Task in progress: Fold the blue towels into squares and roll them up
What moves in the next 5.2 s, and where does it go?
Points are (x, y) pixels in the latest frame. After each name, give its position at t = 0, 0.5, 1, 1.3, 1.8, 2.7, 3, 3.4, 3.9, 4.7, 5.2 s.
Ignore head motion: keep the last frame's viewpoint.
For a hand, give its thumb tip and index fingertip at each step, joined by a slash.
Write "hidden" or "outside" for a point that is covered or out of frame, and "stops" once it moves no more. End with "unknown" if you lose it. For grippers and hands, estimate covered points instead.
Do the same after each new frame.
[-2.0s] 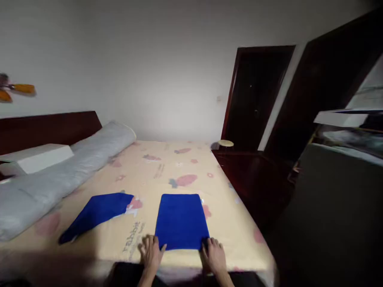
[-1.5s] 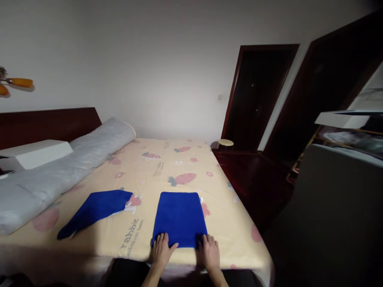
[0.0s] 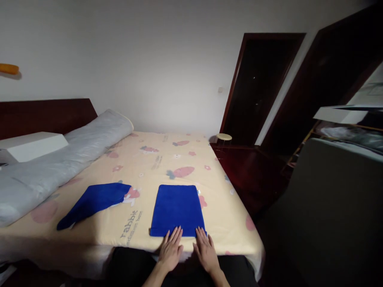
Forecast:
left hand: (181, 245)/(184, 229) (156, 238)/(160, 225) (150, 237)/(158, 229) (151, 236)/(157, 230) (152, 226)/(155, 225) (171, 229)/(177, 225) (167, 228)/(172, 223) (166, 231)/(171, 222) (158, 225)/(161, 219) (171, 227)/(178, 220) (164, 225)/(169, 215)
right hand: (193, 243)/(194, 229) (199, 242)/(196, 229) (205, 238)/(198, 231) (203, 233)/(199, 230) (203, 227)/(200, 224) (187, 231)/(181, 227) (188, 228)/(183, 223) (187, 230)/(182, 222) (194, 227)/(192, 218) (175, 230)/(171, 220) (188, 227)/(185, 217)

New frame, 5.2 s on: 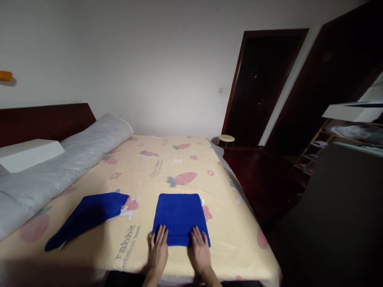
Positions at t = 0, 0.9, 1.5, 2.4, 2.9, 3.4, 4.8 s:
left hand: (164, 241)/(170, 229) (171, 236)/(175, 229) (174, 237)/(178, 229) (161, 229)/(162, 218) (174, 229)/(178, 219) (172, 229)/(176, 217) (162, 243)/(169, 241)
right hand: (191, 243)/(188, 231) (176, 239)/(173, 230) (176, 238)/(173, 228) (193, 226)/(194, 217) (178, 231)/(176, 221) (182, 230)/(181, 219) (199, 246)/(194, 242)

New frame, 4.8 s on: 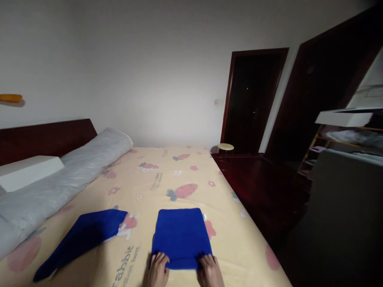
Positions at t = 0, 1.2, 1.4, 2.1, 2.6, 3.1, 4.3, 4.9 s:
left hand: (162, 268)/(170, 265) (170, 262)/(177, 257) (155, 259)/(160, 252) (161, 255)/(163, 244) (160, 245)/(161, 234) (166, 244)/(169, 236) (170, 246)/(175, 239) (166, 242)/(170, 232)
right hand: (204, 270)/(198, 264) (193, 269)/(184, 256) (202, 264)/(197, 250) (194, 250)/(194, 241) (193, 242)/(194, 233) (187, 244)/(185, 235) (190, 240)/(189, 232) (190, 240)/(188, 232)

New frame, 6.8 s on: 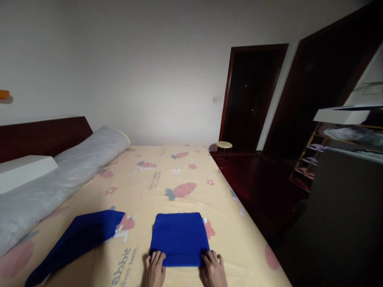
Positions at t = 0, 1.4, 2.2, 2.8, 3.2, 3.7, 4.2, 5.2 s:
blue towel with white tag: (180, 239) (179, 246) (179, 244) (178, 244) (179, 245) (175, 245) (179, 242) (177, 247)
left hand: (160, 268)/(166, 258) (164, 257)/(169, 248) (171, 250)/(174, 240) (169, 244)/(174, 234) (166, 242)/(170, 231) (154, 240)/(154, 229) (177, 260)/(182, 248) (153, 262)/(158, 256)
right hand: (205, 266)/(199, 257) (189, 262)/(184, 251) (182, 249)/(179, 239) (181, 246)/(178, 235) (184, 242)/(181, 231) (193, 233)/(194, 223) (185, 259)/(178, 251) (199, 260)/(195, 255)

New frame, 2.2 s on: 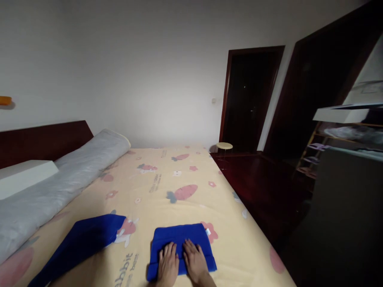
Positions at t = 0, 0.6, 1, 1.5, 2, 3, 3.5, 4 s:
left hand: (173, 255)/(176, 244) (171, 249)/(175, 238) (168, 246)/(172, 235) (156, 244)/(156, 233) (179, 265)/(184, 253) (155, 268)/(160, 262) (168, 269)/(172, 256) (174, 263)/(179, 256)
right hand: (185, 253)/(181, 243) (183, 250)/(180, 239) (186, 246)/(183, 234) (195, 236)/(196, 226) (187, 264)/(181, 256) (202, 264)/(198, 260) (186, 271)/(181, 253) (184, 260)/(179, 260)

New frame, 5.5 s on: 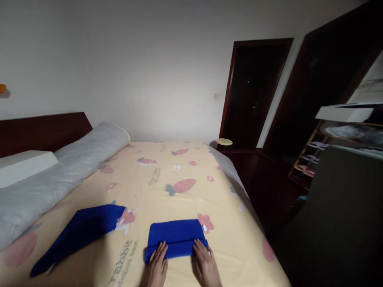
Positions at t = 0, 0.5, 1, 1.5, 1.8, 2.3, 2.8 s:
left hand: (163, 260)/(167, 246) (153, 262)/(164, 244) (160, 257)/(164, 244) (163, 251)/(161, 239) (171, 260)/(175, 245) (152, 249)/(153, 238) (151, 264)/(161, 247)
right hand: (196, 259)/(191, 246) (197, 251)/(191, 243) (187, 255)/(184, 242) (192, 248)/(191, 234) (179, 260)/(174, 245) (195, 241)/(195, 231) (196, 252)/(189, 242)

